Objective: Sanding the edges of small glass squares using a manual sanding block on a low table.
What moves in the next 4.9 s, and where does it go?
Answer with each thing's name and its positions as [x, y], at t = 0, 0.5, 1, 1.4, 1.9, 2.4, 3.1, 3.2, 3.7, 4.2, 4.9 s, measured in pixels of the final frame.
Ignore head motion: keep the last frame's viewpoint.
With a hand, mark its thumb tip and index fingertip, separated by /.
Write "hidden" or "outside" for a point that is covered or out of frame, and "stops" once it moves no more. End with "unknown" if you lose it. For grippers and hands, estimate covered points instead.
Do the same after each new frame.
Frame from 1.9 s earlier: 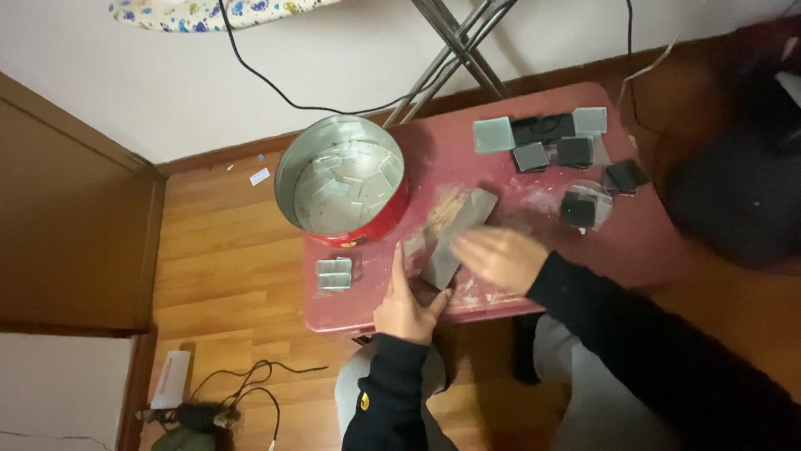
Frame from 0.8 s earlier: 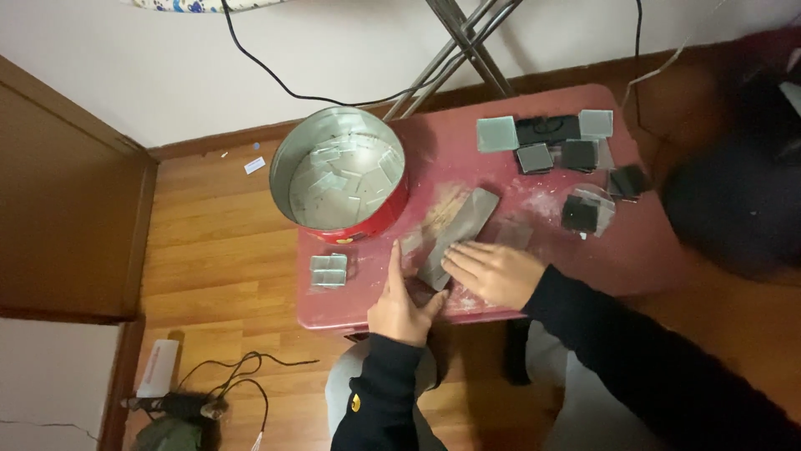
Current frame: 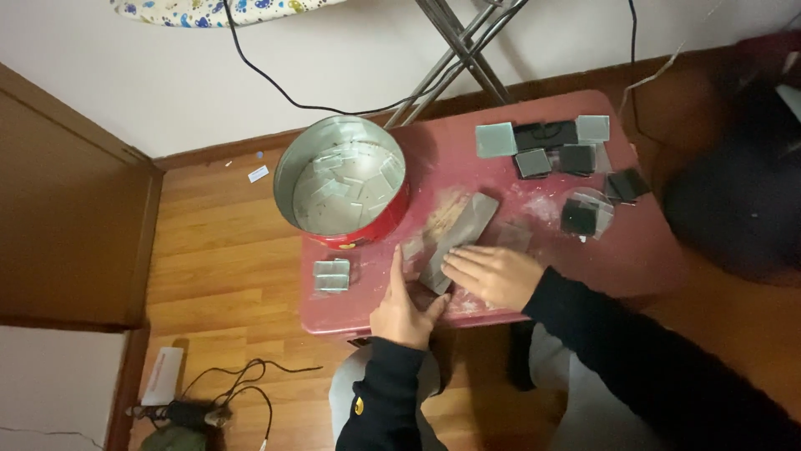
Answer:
small clear glass square: [448, 259] [447, 259] [449, 253] [456, 237] [452, 244] [451, 250] [445, 257] [452, 243] [450, 246] [445, 256] [449, 254]
right hand: [459, 277]/[444, 266] [456, 276]/[444, 265] [456, 272]/[444, 262] [464, 250]/[451, 239] [463, 260]/[449, 248] [462, 265]/[448, 256] [455, 274]/[442, 264] [459, 261]/[447, 250] [459, 265]/[446, 253] [455, 275]/[440, 265] [457, 272]/[445, 261]

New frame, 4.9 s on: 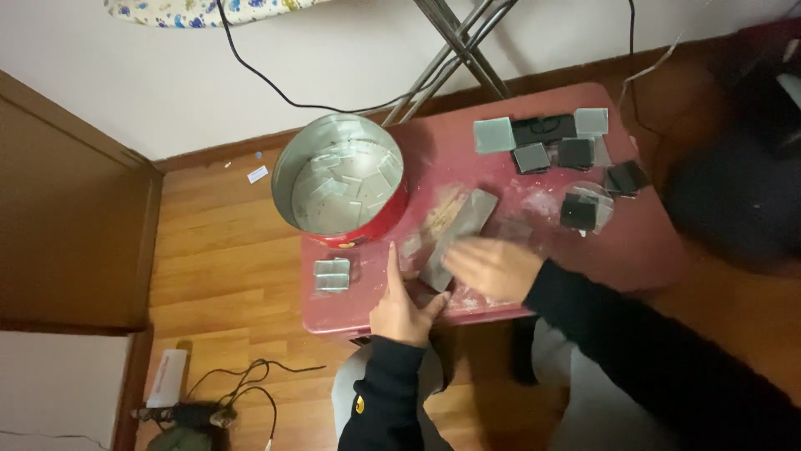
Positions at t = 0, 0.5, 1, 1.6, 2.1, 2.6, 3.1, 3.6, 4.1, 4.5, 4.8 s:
small clear glass square: [448, 253] [450, 243] [453, 236] [446, 254] [452, 244] [453, 236] [451, 235] [453, 229] [451, 233] [443, 254] [443, 252]
right hand: [456, 272]/[444, 260] [457, 260]/[446, 250] [462, 249]/[449, 240] [452, 271]/[440, 260] [458, 257]/[449, 247] [461, 252]/[449, 244] [461, 250]/[449, 241] [461, 243]/[448, 233] [457, 248]/[446, 237] [452, 263]/[442, 253] [453, 268]/[442, 259]

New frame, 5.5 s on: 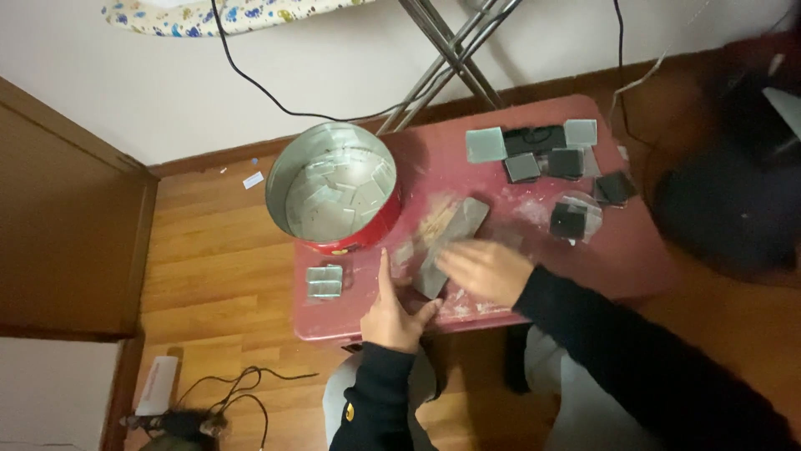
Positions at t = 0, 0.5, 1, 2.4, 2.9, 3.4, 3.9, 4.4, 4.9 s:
small clear glass square: [442, 253] [457, 228] [459, 246] [432, 283] [430, 294] [458, 251] [450, 259] [447, 264] [452, 255]
left hand: [438, 308]/[382, 253] [443, 306]/[381, 251] [447, 299]/[386, 249] [424, 282]/[423, 279] [426, 280]/[431, 279] [403, 271]/[402, 264] [441, 293]/[410, 266] [444, 289]/[405, 248] [447, 289]/[399, 241]
right hand: [450, 272]/[439, 262] [464, 239]/[451, 229] [464, 242]/[462, 231] [440, 274]/[444, 238] [446, 294]/[434, 282] [461, 253]/[454, 247] [455, 267]/[445, 260] [454, 285]/[440, 270] [458, 273]/[446, 260]

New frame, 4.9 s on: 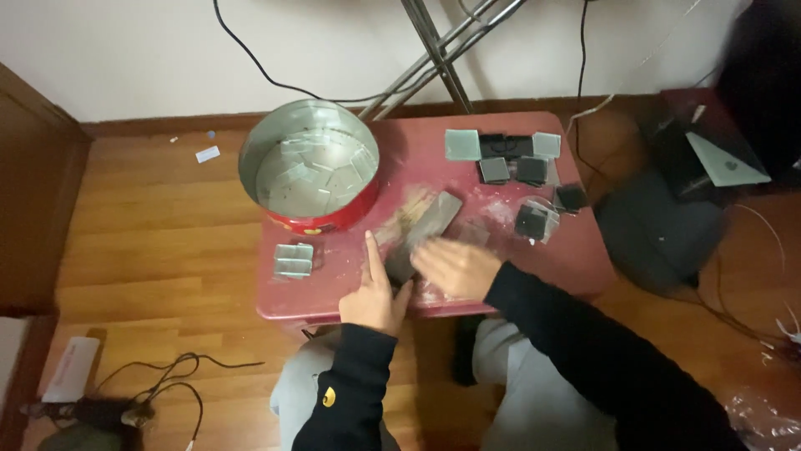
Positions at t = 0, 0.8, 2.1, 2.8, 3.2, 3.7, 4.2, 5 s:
left hand: [408, 288]/[367, 236] [410, 288]/[365, 238] [407, 292]/[363, 239] [407, 293]/[363, 241] [406, 295]/[362, 242] [407, 291]/[364, 239] [405, 292]/[363, 239] [418, 281]/[384, 245]
right hand: [424, 271]/[413, 258] [421, 275]/[407, 264] [420, 273]/[407, 262] [417, 276]/[406, 265] [424, 260]/[413, 248] [421, 270]/[411, 258] [419, 274]/[407, 263] [425, 256]/[418, 241]

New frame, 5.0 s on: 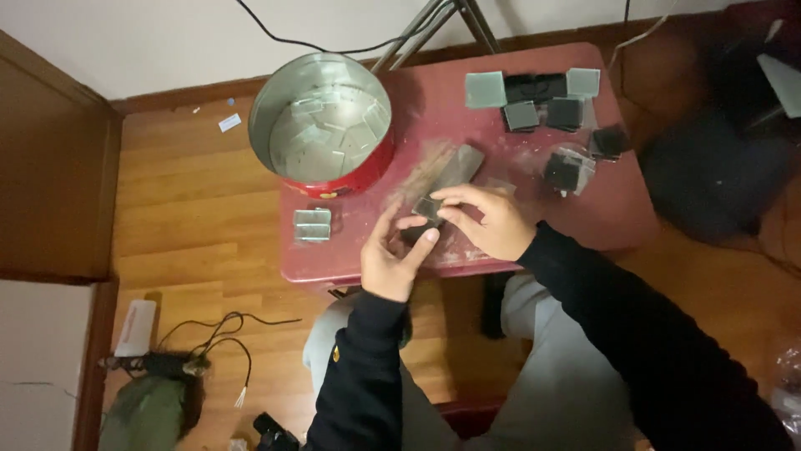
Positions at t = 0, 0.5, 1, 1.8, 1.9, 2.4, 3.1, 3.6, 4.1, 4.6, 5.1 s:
small clear glass square: [428, 209] [417, 229] [416, 208] [435, 206] [438, 206] [445, 197] [450, 193] [447, 201] [441, 207] stops
left hand: [437, 237]/[400, 202] [414, 225]/[398, 211] [422, 226]/[406, 215] [390, 229]/[382, 219] [394, 244]/[381, 216] [431, 257]/[382, 204] [429, 254]/[383, 203] stops
right hand: [442, 211]/[433, 196] [420, 238]/[423, 210] [433, 212]/[427, 200] [440, 218]/[429, 207] [444, 218]/[433, 206] [449, 211]/[440, 202] [453, 210]/[443, 197] [449, 214]/[441, 205] [445, 223]/[435, 213] [442, 228]/[434, 220] [441, 227]/[430, 214]

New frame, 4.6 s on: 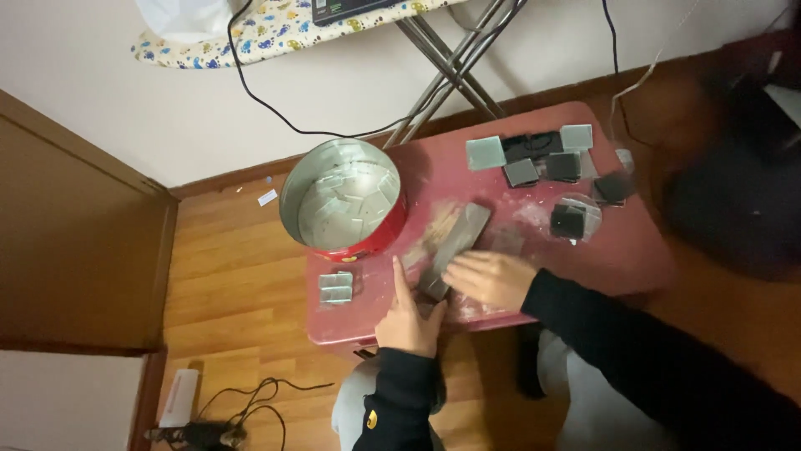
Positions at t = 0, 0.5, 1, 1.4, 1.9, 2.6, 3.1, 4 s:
small clear glass square: [449, 269] [448, 267] [451, 266] [460, 245] [457, 251] [450, 264] [450, 262] [452, 255]
right hand: [454, 285]/[446, 276] [454, 283]/[442, 271] [456, 282]/[444, 271] [465, 258]/[457, 248] [458, 276]/[449, 266] [457, 278]/[447, 267] [456, 277]/[443, 267] [458, 269]/[450, 263]

